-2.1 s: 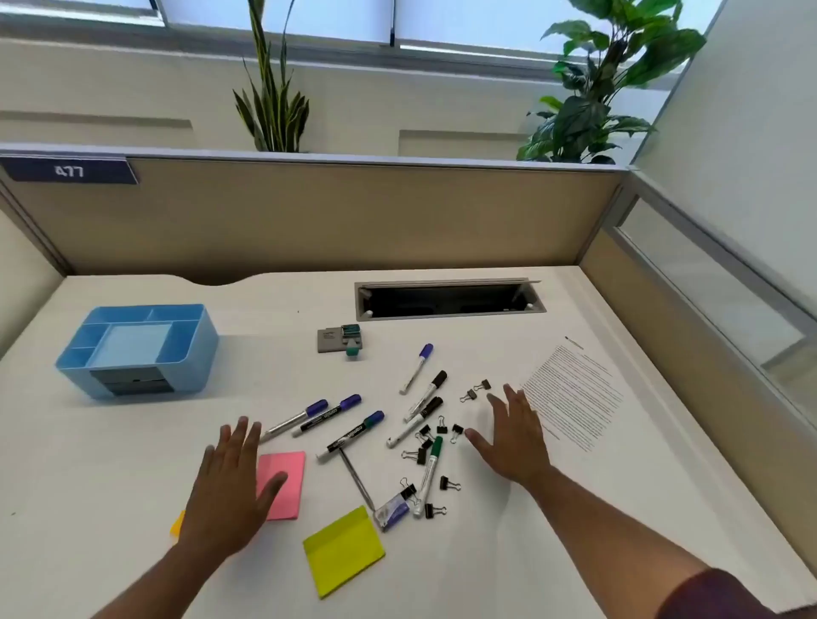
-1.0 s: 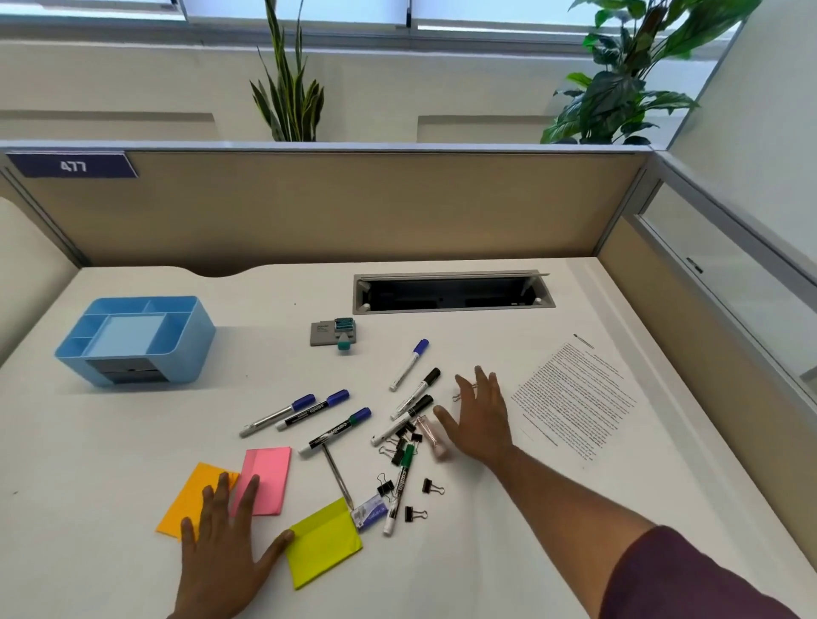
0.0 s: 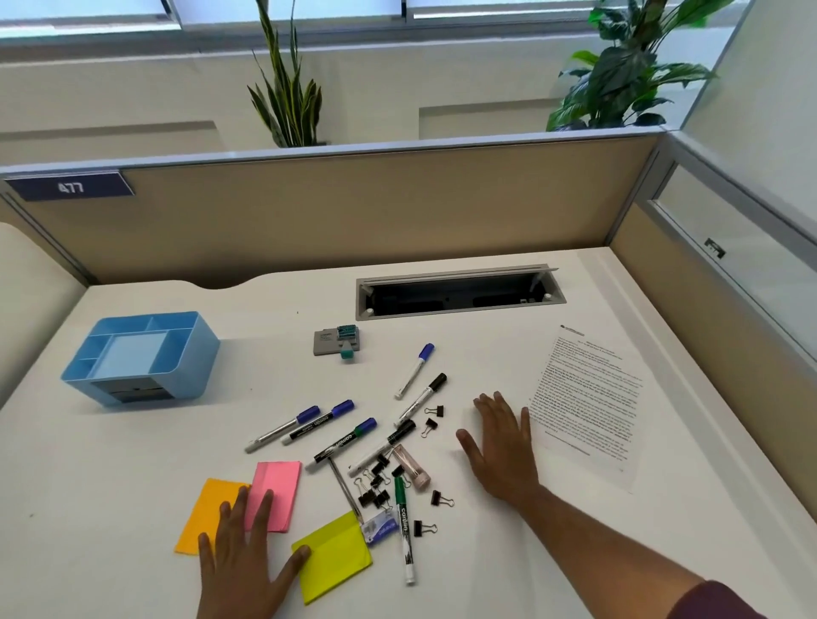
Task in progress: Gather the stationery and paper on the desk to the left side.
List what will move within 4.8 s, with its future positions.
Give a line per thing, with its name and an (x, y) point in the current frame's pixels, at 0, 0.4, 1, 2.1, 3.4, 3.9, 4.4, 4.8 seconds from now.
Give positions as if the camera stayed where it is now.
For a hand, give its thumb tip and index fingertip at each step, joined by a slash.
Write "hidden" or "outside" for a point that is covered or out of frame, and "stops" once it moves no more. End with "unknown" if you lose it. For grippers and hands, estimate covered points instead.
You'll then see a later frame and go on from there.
orange sticky note pad: (211, 514) (223, 514) (239, 512) (227, 507) (229, 516) (216, 502) (223, 506) (217, 502)
pink sticky note pad: (273, 495) (287, 499) (304, 502) (299, 491) (261, 497) (250, 498) (234, 516) (215, 524)
yellow-green sticky note pad: (332, 556) (333, 555) (336, 559) (318, 546) (263, 551) (259, 542) (215, 566) (188, 570)
blue-capped silver marker: (283, 429) (283, 429) (283, 429) (277, 437) (262, 405) (262, 405) (267, 404) (298, 420)
blue-capped black-label marker: (319, 421) (319, 421) (319, 421) (319, 421) (319, 421) (298, 420) (285, 439) (298, 442)
blue-capped green-band marker: (342, 443) (342, 443) (342, 443) (342, 443) (342, 443) (305, 442) (299, 454) (300, 463)
blue-capped white marker: (415, 370) (415, 370) (390, 376) (368, 426) (338, 389) (338, 389) (358, 388) (387, 422)
black-capped marker: (421, 400) (405, 413) (380, 435) (395, 447) (336, 423) hidden hidden hidden
black-capped marker: (383, 447) (381, 449) (378, 454) (390, 465) (309, 474) (301, 462) (296, 471) (286, 481)
green-capped white marker: (405, 528) (405, 528) (405, 528) (407, 535) (329, 552) (329, 552) (321, 546) (295, 543)
thin silver pen: (346, 490) (346, 490) (346, 490) (346, 490) (287, 485) (283, 498) (286, 474) (269, 495)
purple and white eraser: (379, 526) (379, 526) (379, 526) (379, 526) (308, 534) (303, 531) (304, 538) (277, 543)
small pale pink tube: (411, 467) (410, 470) (414, 471) (420, 460) (330, 472) (330, 472) (330, 472) (321, 506)
black binder clip: (440, 499) (440, 499) (440, 499) (442, 501) (356, 504) stops
black binder clip: (366, 496) (366, 496) (366, 496) (375, 509) hidden (290, 512) (274, 525) (260, 536)
black binder clip: (382, 498) (382, 498) (382, 498) (392, 498) hidden (306, 505) hidden hidden
left hand: (310, 543)/(273, 498) (313, 544)/(278, 487) (322, 527)/(282, 480) (321, 527)/(280, 436) (322, 585)/(307, 500) (281, 547)/(275, 479) (311, 553)/(315, 520) (282, 546)/(284, 521)
right hand: (463, 429)/(478, 405) (391, 426)/(403, 394) (375, 399)/(379, 384) (388, 462)/(412, 406) (373, 424)/(395, 398) (303, 420)/(314, 389) (287, 427)/(278, 408) (299, 465)/(308, 431)

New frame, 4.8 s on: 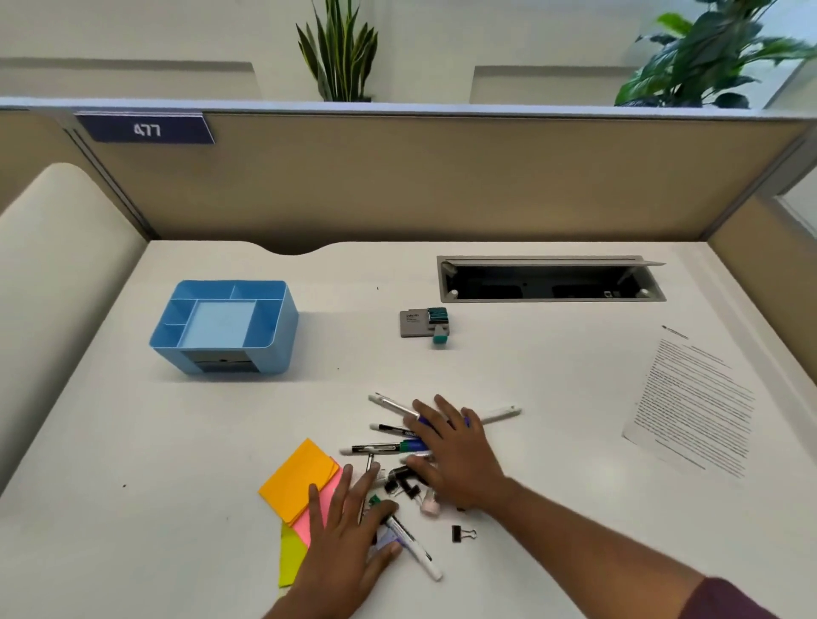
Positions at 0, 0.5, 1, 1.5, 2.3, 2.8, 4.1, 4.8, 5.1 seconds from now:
orange sticky note pad: (299, 480) (293, 479) (273, 476) (163, 479) (131, 472) (123, 453) (131, 454) (118, 461) (121, 461)
pink sticky note pad: (319, 510) (327, 502) (301, 504) (192, 504) (166, 493) (152, 479) (159, 474) (154, 465) (149, 478)
yellow-green sticky note pad: (294, 555) (282, 561) (248, 560) (126, 567) (92, 558) (76, 539) (141, 529) (88, 544) (111, 540)
blue-capped silver marker: (402, 410) (391, 431) (255, 423) stops
blue-capped black-label marker: (398, 431) (396, 449) (233, 422) stops
blue-capped green-band marker: (384, 448) (373, 446) (349, 415) (349, 415) (339, 407) (239, 436) (223, 431) stops
blue-capped white marker: (488, 416) (454, 453) (414, 473) (309, 471) (285, 445) (207, 444) (204, 426) stops
black-capped marker: (388, 471) (380, 487) (353, 491) (238, 491) (205, 480) (189, 466) (185, 439) stops
green-capped white marker: (406, 539) (401, 539) (358, 553) (241, 552) (210, 540) (183, 525) (178, 494) (175, 469) (171, 484)
thin silver pen: (366, 482) (364, 474) (340, 478) (230, 480) (197, 474) hidden (162, 487) stops
purple and white eraser: (386, 536) (384, 551) (339, 564) (222, 560) (189, 551) (166, 537) (167, 548) (159, 551) (155, 552)
small pale pink tube: (430, 502) (417, 520) (352, 539) (171, 554) outside outside outside outside hidden
black binder clip: (462, 534) (462, 534) (462, 534) (462, 534) (462, 534) (462, 534) (462, 534) (211, 541) hidden
black binder clip: (378, 531) (361, 545) (328, 542) (209, 542) (173, 533) hidden hidden hidden hidden
left hand: (396, 542)/(390, 513) (402, 574)/(368, 485) (360, 557)/(339, 488) (236, 558)/(224, 490) (204, 542)/(180, 479) (184, 517)/(163, 462) (137, 526)/(113, 481) (189, 512)/(171, 467) (267, 491)/(252, 446)
right hand: (407, 458)/(408, 420) (432, 540)/(429, 456) (356, 541)/(377, 472) (234, 543)/(265, 473) (306, 439)/(339, 397) (179, 490)/(208, 437) (215, 555)/(281, 479) (254, 521)/(294, 463) (328, 489)/(360, 446)

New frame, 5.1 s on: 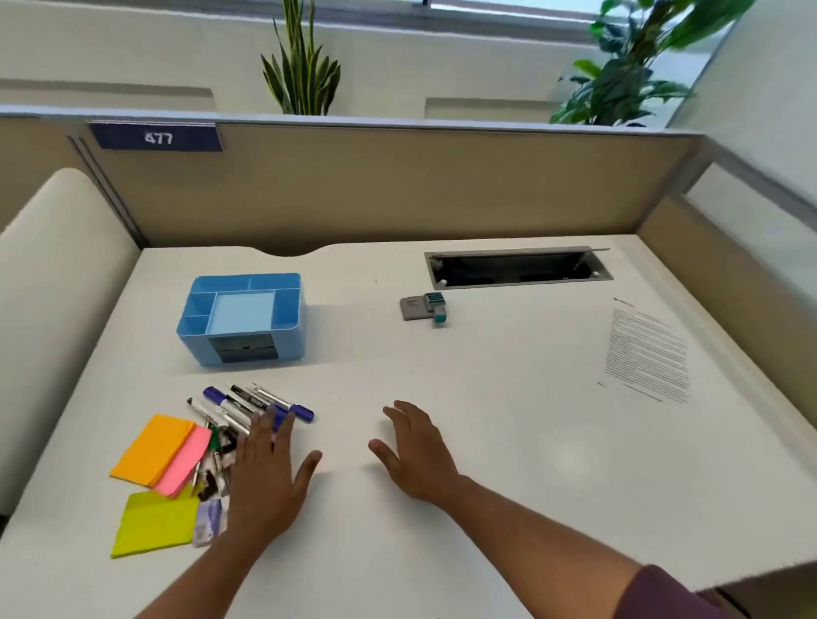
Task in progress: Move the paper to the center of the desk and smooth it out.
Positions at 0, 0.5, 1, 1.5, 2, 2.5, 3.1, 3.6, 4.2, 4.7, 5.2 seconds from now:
printed paper sheet: (647, 354) (647, 354) (647, 354) (634, 358) (611, 368) (569, 378) (471, 443) (456, 467) (449, 476) stops
left hand: (314, 450)/(288, 418) (476, 395)/(452, 374) (601, 364)/(574, 348) (621, 368)/(603, 343) (622, 357)/(594, 354) (584, 369)/(571, 364) (448, 440)/(444, 451) (427, 480)/(411, 459) (401, 509)/(400, 460) (415, 505)/(402, 458) (407, 506)/(401, 457)
right hand: (371, 439)/(387, 408) (541, 397)/(545, 379) (658, 377)/(668, 366) (655, 378)/(687, 358) (654, 394)/(672, 352) (635, 376)/(629, 374) (537, 425)/(536, 416) (521, 460)/(518, 443) (510, 469)/(507, 443) (517, 463)/(511, 441) (521, 464)/(512, 441)

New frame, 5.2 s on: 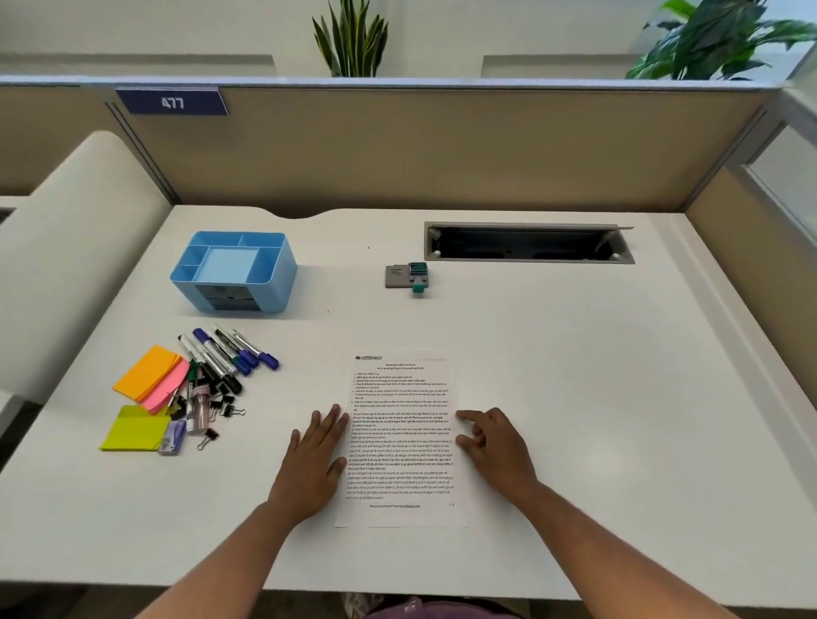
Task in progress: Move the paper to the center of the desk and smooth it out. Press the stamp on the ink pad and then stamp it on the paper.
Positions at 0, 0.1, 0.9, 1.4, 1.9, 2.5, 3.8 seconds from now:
left hand: (340, 457)/(343, 413) (341, 457)/(342, 413) (341, 439)/(344, 415) (363, 351)/(360, 332) (391, 288)/(390, 261) (395, 283)/(398, 260) (388, 282)/(381, 236)
right hand: (461, 440)/(458, 417) (462, 440)/(459, 416) (465, 419)/(467, 410) (444, 333)/(445, 327) (411, 292)/(419, 273) (416, 277)/(423, 272) (412, 267)/(413, 254)

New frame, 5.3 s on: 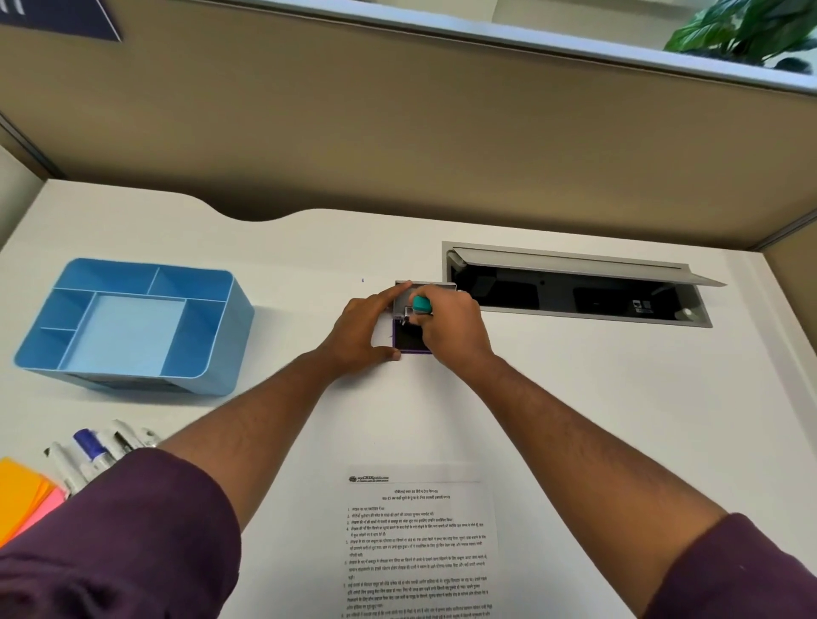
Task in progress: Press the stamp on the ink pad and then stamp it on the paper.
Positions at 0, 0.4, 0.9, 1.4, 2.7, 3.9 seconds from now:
teal-handled stamp: (419, 310) (418, 316) (422, 312) (422, 331) (413, 324) (462, 341)
right hand: (420, 319)/(413, 303) (427, 322)/(414, 310) (427, 327)/(417, 311) (430, 340)/(420, 322) (428, 332)/(416, 318) (451, 338)/(460, 316)

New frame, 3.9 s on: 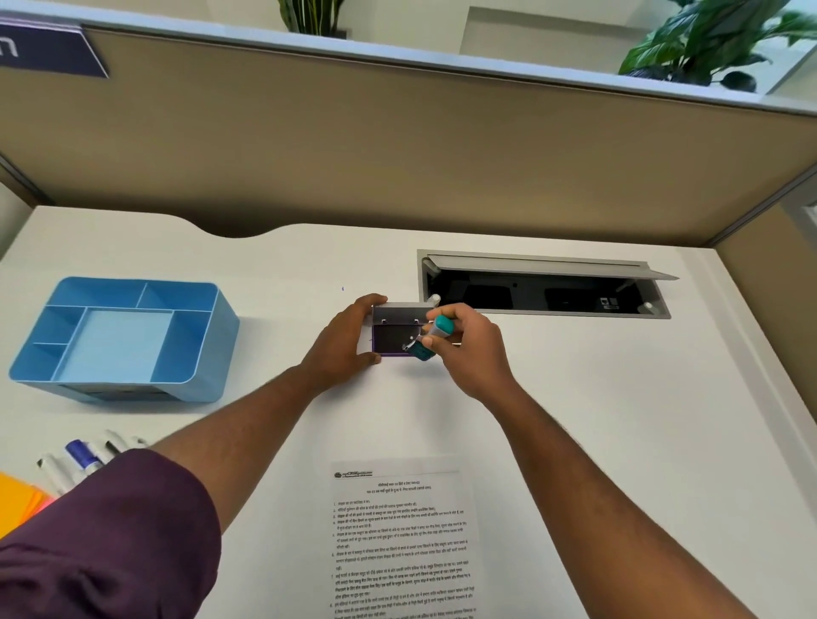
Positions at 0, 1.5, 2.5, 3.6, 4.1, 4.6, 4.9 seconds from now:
teal-handled stamp: (433, 337) (424, 346) (491, 538) outside outside outside outside
gray ink pad: (400, 333) (379, 340) (380, 349) stops
left hand: (381, 359)/(383, 302) (359, 357)/(356, 311) (461, 550)/(453, 487) outside outside outside outside
right hand: (425, 336)/(432, 315) (420, 351)/(427, 333) (496, 575)/(509, 546) outside outside outside outside

